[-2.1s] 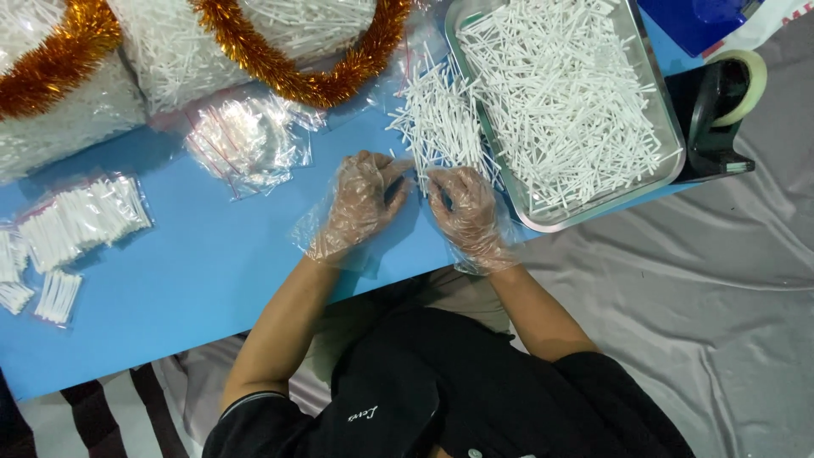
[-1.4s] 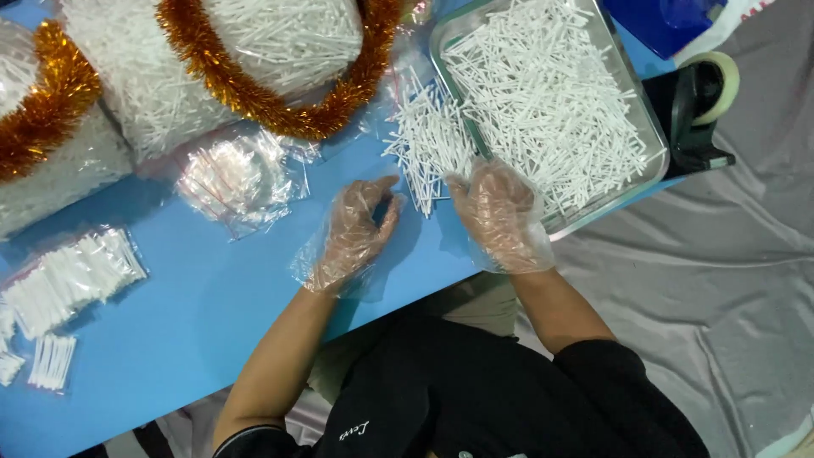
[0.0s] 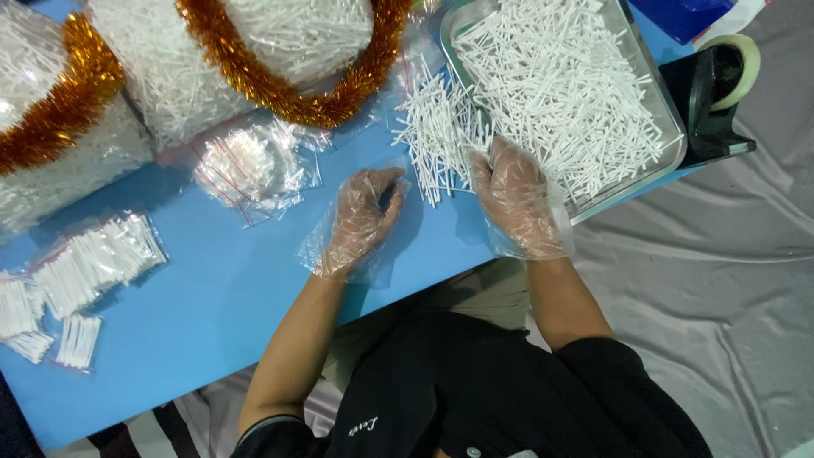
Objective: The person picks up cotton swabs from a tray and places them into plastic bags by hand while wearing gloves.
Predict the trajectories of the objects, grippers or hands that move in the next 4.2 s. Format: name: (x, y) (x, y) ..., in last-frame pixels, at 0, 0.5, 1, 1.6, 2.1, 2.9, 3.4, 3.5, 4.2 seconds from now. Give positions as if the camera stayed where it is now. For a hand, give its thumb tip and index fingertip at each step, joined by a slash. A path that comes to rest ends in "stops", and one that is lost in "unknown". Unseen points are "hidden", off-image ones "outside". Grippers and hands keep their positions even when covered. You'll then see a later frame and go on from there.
bunch of white cotton swabs: hidden hidden (413, 177) (391, 183) (396, 191) (388, 185) stops
left hand: (402, 185)/(403, 177) (398, 179)/(395, 160) (406, 180)/(410, 181) (380, 167)/(393, 175) (385, 165)/(397, 167) (370, 166)/(383, 171) (388, 176)/(404, 179) (387, 177)/(404, 181) (390, 185)/(402, 184)
right hand: (474, 159)/(490, 174) (471, 154)/(489, 167) (416, 187)/(430, 186) (395, 196)/(409, 201) (392, 202)/(414, 214) (385, 187)/(395, 205) (382, 186)/(401, 194) (383, 187)/(404, 193) (402, 156)/(392, 129)

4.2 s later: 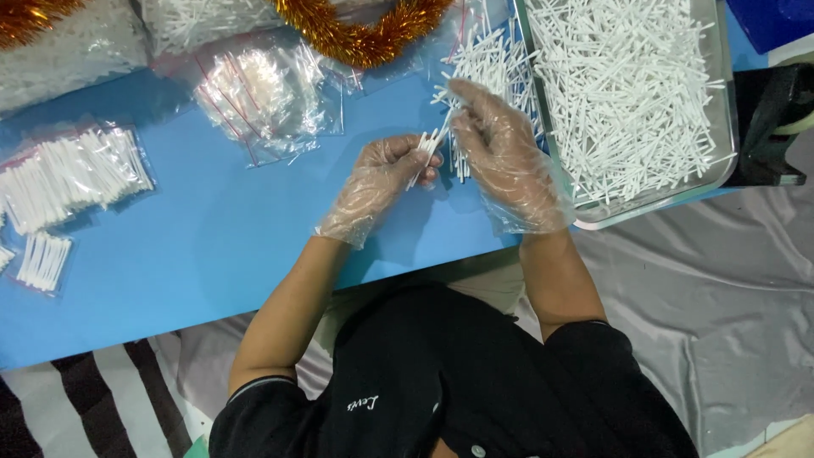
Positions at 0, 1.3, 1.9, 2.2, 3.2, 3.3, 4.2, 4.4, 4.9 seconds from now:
bunch of white cotton swabs: (425, 153) (403, 144) (400, 135) (411, 141) (411, 152) (413, 152) (426, 154) stops
left hand: (426, 151)/(439, 151) (409, 131)/(423, 129) (409, 135)/(423, 124) (415, 139)/(430, 141) (432, 141)/(435, 147) (433, 141)/(439, 144) (428, 156)/(448, 152) stops
right hand: (453, 122)/(447, 87) (430, 139)/(429, 141) (414, 161)/(410, 161) (428, 132)/(434, 117) (425, 168)/(413, 156) (424, 168)/(414, 156) (432, 114)/(434, 123) stops

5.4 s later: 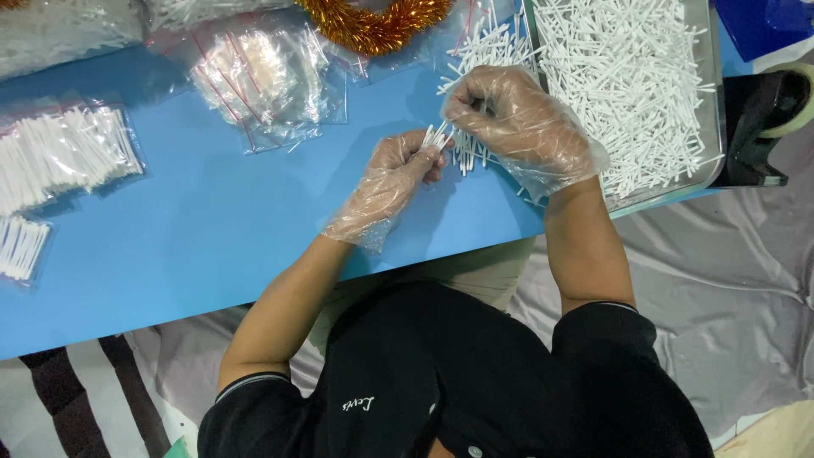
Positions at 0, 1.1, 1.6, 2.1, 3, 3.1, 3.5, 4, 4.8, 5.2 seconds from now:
bunch of white cotton swabs: (432, 145) (424, 141) (422, 144) (417, 143) (424, 137) (408, 134) (336, 176) (339, 181) (321, 184) (320, 184)
left hand: (435, 144)/(451, 149) (428, 134)/(444, 138) (438, 137)/(445, 143) (431, 133)/(425, 138) (436, 144)/(449, 150) (422, 137)/(438, 141) (327, 184)/(349, 183) (333, 191)/(329, 200) (313, 209)/(300, 204) (311, 203)/(298, 195)
right hand: (449, 106)/(452, 119) (461, 104)/(464, 99) (422, 168)/(433, 164) (413, 189)/(447, 121) (420, 167)/(448, 106) (416, 168)/(439, 131) (335, 207)/(334, 215) (333, 216)/(332, 221) (337, 200)/(343, 183) (340, 188)/(355, 165)

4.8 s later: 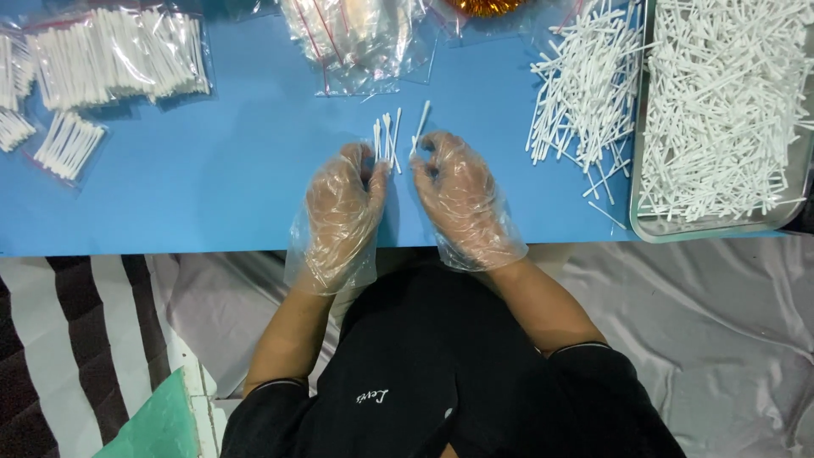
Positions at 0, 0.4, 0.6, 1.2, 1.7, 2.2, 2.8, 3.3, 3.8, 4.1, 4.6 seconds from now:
left hand: (383, 165)/(370, 157) (383, 158)/(372, 147) (379, 156)/(370, 147) (364, 158)/(359, 157) (368, 168)/(362, 161) (382, 176)/(374, 168) (376, 181)/(368, 169) (414, 199)/(370, 154) (415, 187)/(363, 141) (415, 184)/(362, 141) (459, 193)/(433, 169)
right hand: (410, 160)/(420, 143) (416, 148)/(436, 127) (428, 140)/(437, 124) (446, 156)/(451, 143) (411, 150)/(415, 142) (424, 160)/(423, 154) (414, 183)/(421, 168) (420, 152)/(414, 128) (411, 120)/(399, 110) (421, 128)/(415, 119) (507, 203)/(505, 194)

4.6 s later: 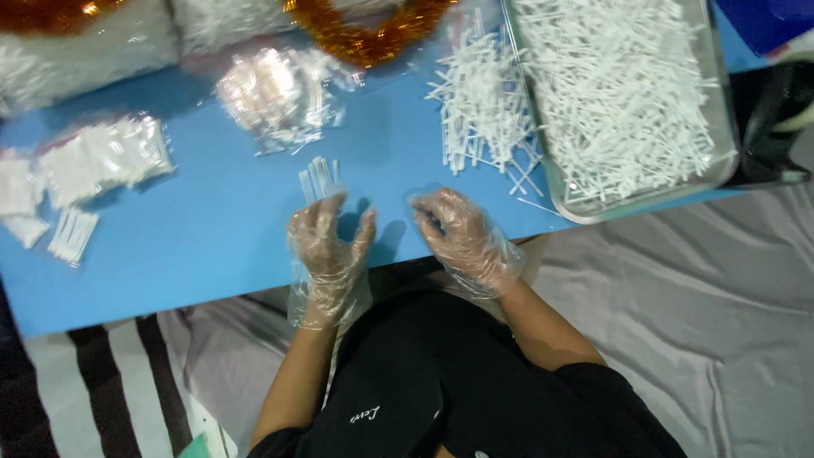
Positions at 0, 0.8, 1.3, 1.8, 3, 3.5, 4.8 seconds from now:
small bunch of white cotton swabs: hidden hidden hidden hidden (456, 149) (413, 159) (380, 161)
white cotton swab: hidden (479, 149) (424, 151) hidden hidden hidden hidden
left hand: (375, 211)/(345, 195) (457, 139)/(448, 149) (410, 154)/(403, 141) (286, 199)/(281, 189) (456, 132)/(450, 138) (417, 151)/(414, 166) (395, 155)/(402, 164)
right hand: (414, 211)/(409, 203) (482, 149)/(485, 141) (431, 157)/(429, 155) (319, 184)/(333, 173) (474, 160)/(470, 162) (465, 167)/(461, 169) (425, 146)/(424, 144)

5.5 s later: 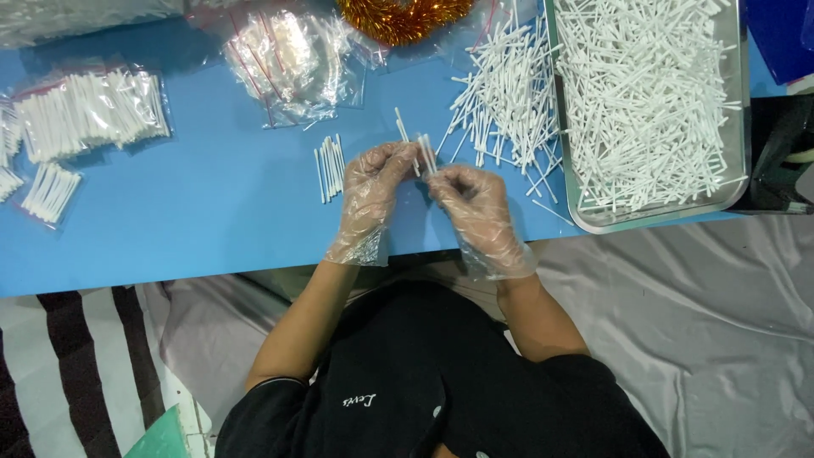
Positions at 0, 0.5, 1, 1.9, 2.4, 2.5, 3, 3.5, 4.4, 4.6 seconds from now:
small bunch of white cotton swabs: (417, 151) (429, 159) (421, 161) (359, 156) (334, 156) (334, 156) hidden hidden hidden hidden
left hand: (422, 143)/(423, 149) (436, 163)/(439, 172) (429, 164)/(436, 168) (345, 182)/(335, 172) (309, 175)/(304, 175) (308, 172)/(304, 176) (424, 158)/(410, 147) (484, 105)/(469, 105) (448, 131)/(441, 147) (449, 140)/(446, 157)
right hand: (419, 179)/(421, 185) (420, 179)/(422, 198) (410, 185)/(417, 201) (361, 142)/(370, 159) (351, 159)/(356, 159) (349, 164)/(349, 164) (450, 165)/(447, 162) (486, 164)/(480, 167) (492, 144)/(490, 141) (496, 132)/(497, 110)

